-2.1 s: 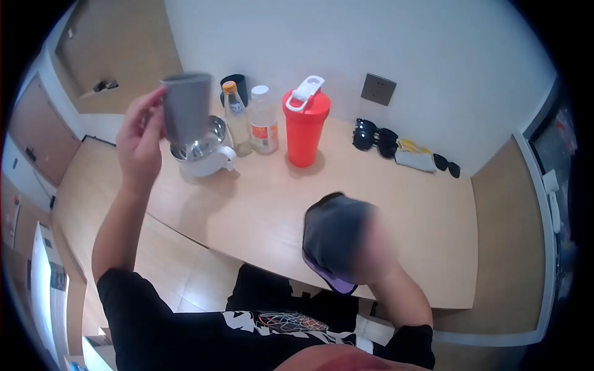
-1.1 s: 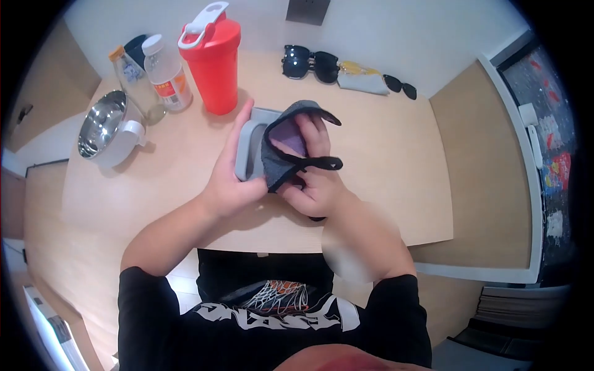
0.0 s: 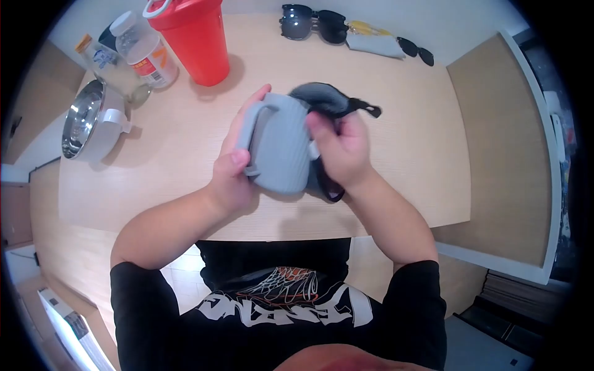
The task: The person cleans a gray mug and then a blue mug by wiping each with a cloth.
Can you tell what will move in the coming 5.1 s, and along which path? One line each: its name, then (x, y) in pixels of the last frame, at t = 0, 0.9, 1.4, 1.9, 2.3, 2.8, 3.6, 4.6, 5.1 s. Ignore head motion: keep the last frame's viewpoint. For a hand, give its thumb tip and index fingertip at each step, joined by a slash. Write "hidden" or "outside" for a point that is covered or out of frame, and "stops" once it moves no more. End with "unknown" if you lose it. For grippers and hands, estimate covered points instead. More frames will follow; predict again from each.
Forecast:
gray ribbed mug: (281, 145) (268, 119) (255, 114) (254, 115) (265, 114) (250, 82) (259, 137) (258, 94) (263, 137)
purple and gray cloth: (323, 121) (306, 103) (288, 117) (290, 111) (308, 110) (265, 124) (297, 107) (269, 129) (292, 113)
left hand: (243, 147)/(267, 89) (202, 101)/(254, 84) (203, 96)/(255, 84) (201, 95)/(252, 83) (203, 94)/(255, 85) (233, 95)/(263, 85) (238, 102)/(276, 94) (237, 93)/(284, 92) (241, 99)/(277, 96)
right hand: (288, 139)/(298, 96) (291, 126)/(280, 102) (278, 148)/(264, 121) (278, 141)/(264, 112) (295, 120)/(281, 82) (267, 151)/(263, 88) (286, 131)/(310, 64) (275, 157)/(272, 97) (293, 126)/(316, 64)

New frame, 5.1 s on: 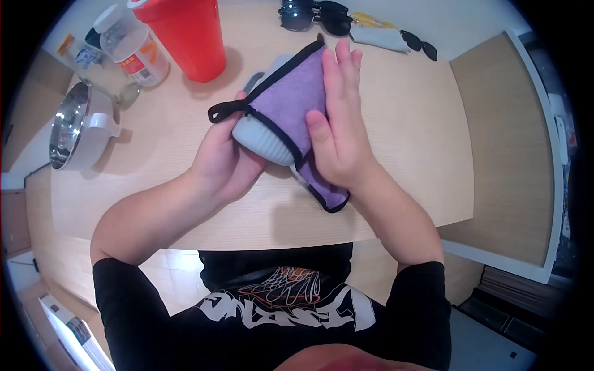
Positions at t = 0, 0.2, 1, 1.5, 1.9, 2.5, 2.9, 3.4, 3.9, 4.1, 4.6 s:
gray ribbed mug: (260, 135) (256, 75) (278, 110) (290, 103) (282, 110) (246, 108) (268, 107) (232, 94) (240, 158) (243, 178) (257, 161)
purple and gray cloth: (292, 109) (260, 124) (305, 98) (324, 129) (270, 179) (283, 132) (304, 135) (278, 122) (264, 139) (265, 142) (265, 124)
left hand: (235, 95)/(274, 90) (225, 86)/(276, 88) (258, 97)/(274, 85) (247, 112)/(294, 103) (249, 99)/(293, 99) (230, 111)/(304, 108) (271, 145)/(279, 103) (216, 96)/(296, 92) (226, 100)/(295, 96) (226, 103)/(293, 97) (219, 100)/(282, 102)
right hand: (293, 124)/(319, 55) (264, 169)/(263, 97) (314, 111)/(324, 59) (333, 119)/(327, 96) (295, 179)/(276, 165) (282, 202)/(273, 145) (299, 167)/(339, 76) (274, 187)/(260, 129) (279, 209)/(243, 184) (288, 176)/(263, 121) (276, 206)/(238, 164)

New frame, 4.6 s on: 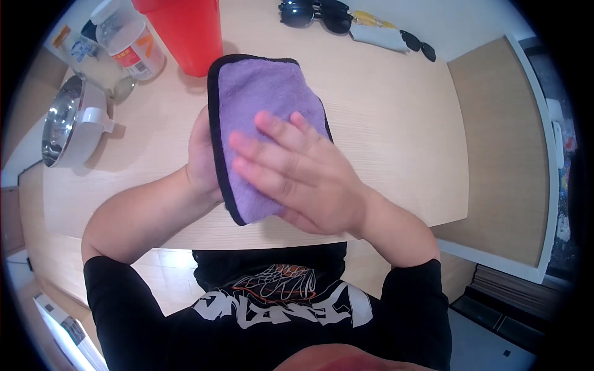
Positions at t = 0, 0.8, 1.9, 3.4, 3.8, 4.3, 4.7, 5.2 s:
gray ribbed mug: (254, 157) (280, 128) (245, 115) (251, 120) (273, 140) (266, 136) (277, 147) (256, 133)
purple and gray cloth: (263, 119) (335, 159) (310, 150) (312, 133) (348, 135) (338, 140) (334, 152) (320, 142)
left hand: (215, 94)/(279, 97) (290, 170)/(270, 78) (209, 115)/(274, 95) (246, 138)/(259, 76) (277, 168)/(278, 87) (271, 169)/(272, 85) (284, 188)/(269, 85) (233, 127)/(280, 100)
right hand: (273, 202)/(235, 159) (326, 104)/(308, 115) (300, 175)/(309, 104) (319, 130)/(341, 83) (361, 99)/(328, 93) (347, 99)/(324, 87) (334, 114)/(327, 98) (332, 138)/(336, 80)

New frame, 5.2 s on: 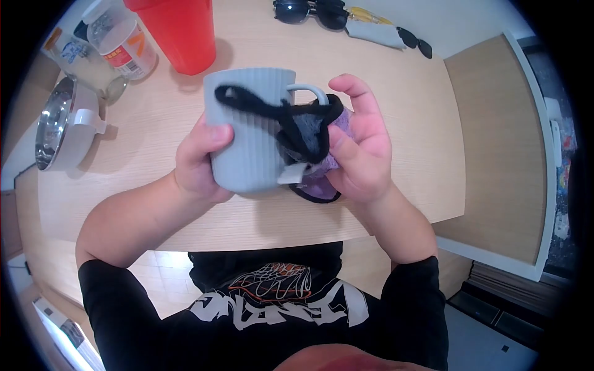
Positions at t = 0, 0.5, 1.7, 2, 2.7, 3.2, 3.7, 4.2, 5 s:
gray ribbed mug: (249, 132) (238, 109) (268, 142) (260, 143) (264, 134) (259, 127) (266, 143) (254, 118) (248, 106)
purple and gray cloth: (316, 141) (300, 140) (334, 142) (325, 150) (315, 160) (321, 170) (330, 154) (311, 175) (300, 166)
left hand: (225, 126)/(274, 97) (200, 104)/(255, 90) (266, 181)/(262, 82) (237, 159)/(275, 105) (233, 128)/(281, 105) (221, 110)/(277, 101) (237, 129)/(286, 105) (218, 94)/(273, 94) (204, 83)/(263, 82)
right hand: (328, 137)/(331, 77) (290, 163)/(332, 81) (341, 102)/(326, 78) (335, 99)/(327, 85) (292, 144)/(310, 117) (300, 125)/(306, 119) (326, 96)/(327, 106) (282, 144)/(301, 143) (276, 149)/(300, 147)

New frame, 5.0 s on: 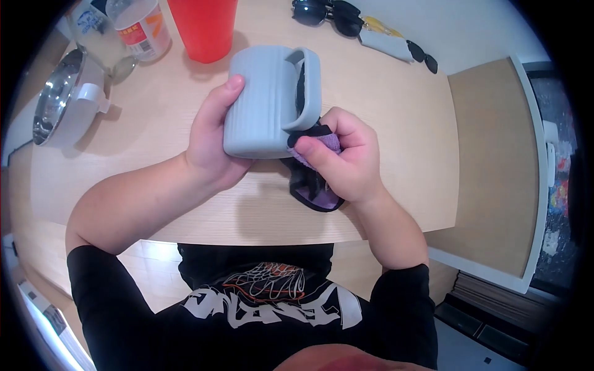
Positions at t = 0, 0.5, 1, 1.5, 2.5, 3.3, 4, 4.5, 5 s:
gray ribbed mug: (265, 102) (266, 103) (277, 109) (286, 116) (285, 111) (241, 67) (260, 113) (264, 117) (277, 90)
purple and gray cloth: (314, 167) (332, 159) (338, 151) (341, 148) (486, 94) (257, 117) (298, 69) (315, 91) (260, 130)
left hand: (224, 73)/(281, 80) (217, 77)/(274, 80) (239, 78)/(302, 86) (257, 87)/(313, 92) (248, 73)/(304, 82) (231, 77)/(286, 65) (232, 60)/(291, 59) (246, 54)/(311, 74) (247, 62)/(283, 65)
right hand: (293, 148)/(315, 148) (359, 98)/(346, 100) (373, 82)/(379, 100) (381, 80)/(389, 106) unknown

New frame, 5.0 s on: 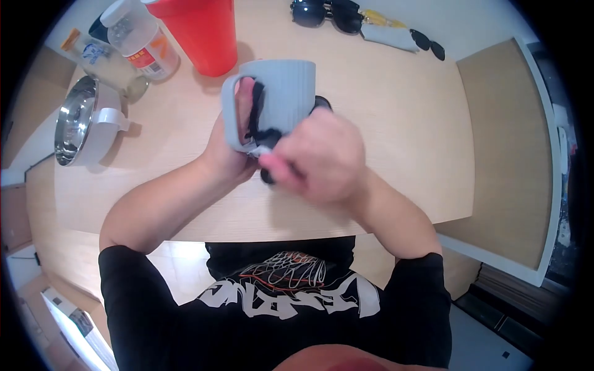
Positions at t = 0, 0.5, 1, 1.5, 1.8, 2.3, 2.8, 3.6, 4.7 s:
gray ribbed mug: (280, 100) (291, 132) (292, 138) (291, 120) (290, 136) (277, 105) (287, 120) (283, 93) (284, 106)
purple and gray cloth: (267, 141) (321, 143) (327, 133) (288, 155) (333, 135) (276, 156) (311, 134) (285, 149) (277, 153)
left hand: (249, 80)/(284, 75) (287, 114)/(287, 79) (297, 120)/(284, 78) (284, 108)/(279, 76) (288, 120)/(279, 80) (243, 80)/(266, 66) (286, 102)/(276, 67) (257, 70)/(285, 66) (264, 91)/(266, 60)
right hand: (275, 146)/(289, 140) (305, 126)/(325, 132) (309, 120)/(324, 122) (302, 140)/(314, 149) (309, 116)/(328, 122) (274, 149)/(293, 154) (299, 120)/(317, 126) (284, 138)/(300, 140) (284, 140)/(303, 146)

